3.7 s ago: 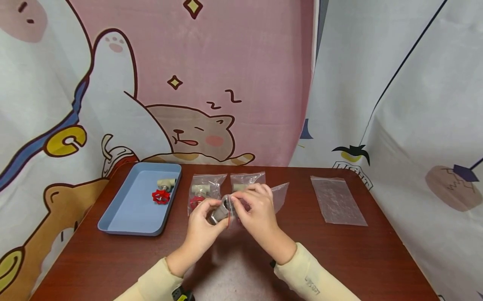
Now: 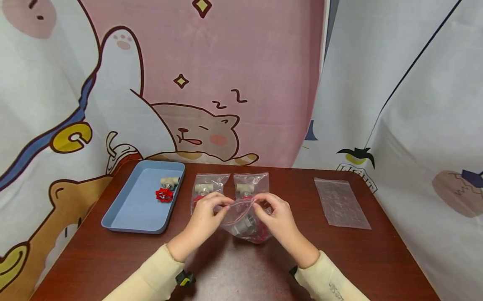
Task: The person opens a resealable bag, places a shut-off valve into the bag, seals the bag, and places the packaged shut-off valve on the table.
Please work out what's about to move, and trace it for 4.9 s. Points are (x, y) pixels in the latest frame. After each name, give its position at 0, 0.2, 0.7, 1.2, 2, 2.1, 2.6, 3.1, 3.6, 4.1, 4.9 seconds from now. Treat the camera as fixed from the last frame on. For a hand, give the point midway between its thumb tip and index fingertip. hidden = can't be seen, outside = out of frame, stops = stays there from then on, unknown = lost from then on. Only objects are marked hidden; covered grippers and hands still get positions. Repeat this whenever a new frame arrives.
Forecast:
clear resealable bag: (248, 222) (248, 222) (248, 222) (248, 223) (248, 223) (248, 223) (247, 223) (251, 224) (254, 225) (256, 226) (258, 227)
left hand: (238, 205) (238, 206) (244, 202) (249, 209) (247, 210) (247, 210) (247, 210) (249, 210) (253, 211) (251, 213) (247, 214)
right hand: (258, 203) (257, 204) (253, 203) (251, 206) (248, 208) (248, 208) (250, 207) (254, 204) (257, 208) (265, 209) (269, 208)

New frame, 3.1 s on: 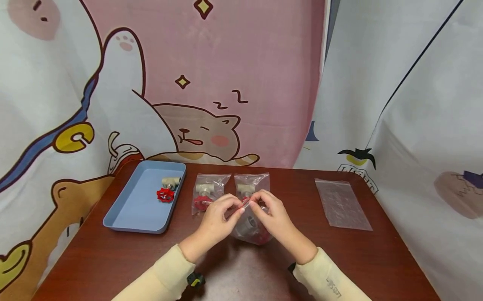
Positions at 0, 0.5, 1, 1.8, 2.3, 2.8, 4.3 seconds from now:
gray shut-off valve with red handwheel: (254, 228) (256, 228) (256, 230) (256, 231) (256, 230) (257, 230) (280, 226)
clear resealable bag: (251, 224) (254, 226) (256, 226) (258, 227) (258, 226) (259, 226) (285, 221)
left hand: (250, 210) (253, 211) (252, 213) (247, 214) (241, 215) (237, 216) (202, 197)
right hand: (254, 204) (258, 209) (265, 209) (269, 208) (274, 207) (277, 206) (295, 202)

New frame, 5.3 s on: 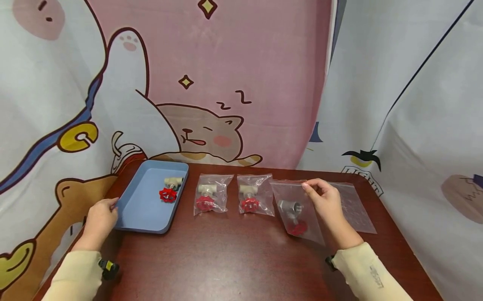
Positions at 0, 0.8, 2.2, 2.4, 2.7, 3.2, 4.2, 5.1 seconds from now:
gray shut-off valve with red handwheel: (294, 217) (293, 208) (289, 201) (288, 199) (288, 199) (293, 198) stops
clear resealable bag: (298, 210) (295, 200) stops
right hand: (308, 186) (300, 168) (300, 194) (301, 195) (302, 194) (313, 192) (360, 200) unknown

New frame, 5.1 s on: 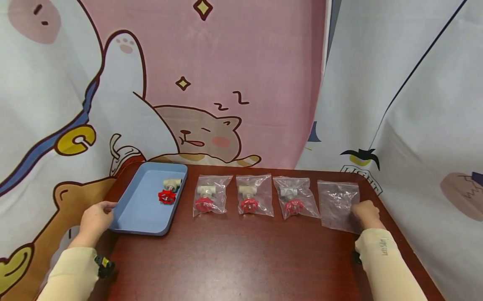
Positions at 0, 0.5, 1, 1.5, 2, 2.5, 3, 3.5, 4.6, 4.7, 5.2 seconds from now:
clear resealable bag: (339, 204) (337, 204) (338, 194) (329, 177) (302, 185) (273, 206) (262, 219) (259, 220) (259, 221) (259, 219) (253, 217)
left hand: (117, 211) (117, 211) (116, 211) (116, 211) (133, 196) (216, 204) (244, 218) (247, 229) (250, 232) (249, 232) (237, 217)

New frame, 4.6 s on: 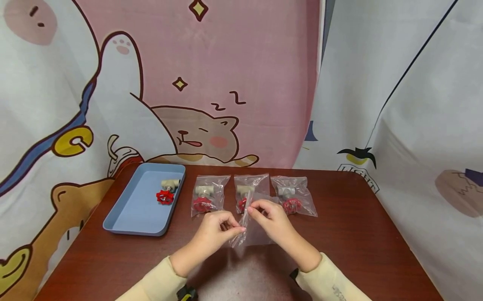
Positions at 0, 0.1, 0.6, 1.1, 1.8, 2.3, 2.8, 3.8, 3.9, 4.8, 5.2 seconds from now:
clear resealable bag: (256, 220) (256, 218) (250, 216) (248, 213) (246, 215) (249, 215) (250, 217) (255, 216) stops
left hand: (247, 231) (246, 230) (234, 216) (234, 211) (233, 208) (246, 213) (240, 209) (168, 173) (166, 175) (170, 193) (169, 194)
right hand: (253, 211) (253, 212) (268, 211) (268, 199) (265, 204) (261, 210) (262, 210) (273, 209) stops

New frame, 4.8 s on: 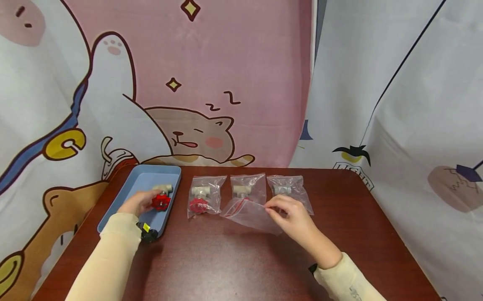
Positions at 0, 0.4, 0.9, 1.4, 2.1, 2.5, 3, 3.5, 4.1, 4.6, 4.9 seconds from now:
beige shut-off valve with red handwheel: (162, 196) (160, 198) (158, 190) (159, 180) (176, 181) (186, 183) (205, 194) (209, 196) (217, 202) (219, 204) (222, 209)
left hand: (166, 195) (165, 196) (166, 187) (166, 178) (181, 179) (189, 186) (206, 199) (215, 203) (220, 207) (219, 208) (223, 213)
right hand: (271, 210) (271, 210) (272, 210) (271, 211) (269, 210) (268, 207) (264, 204) (264, 206) (260, 206) (260, 204) (255, 204)

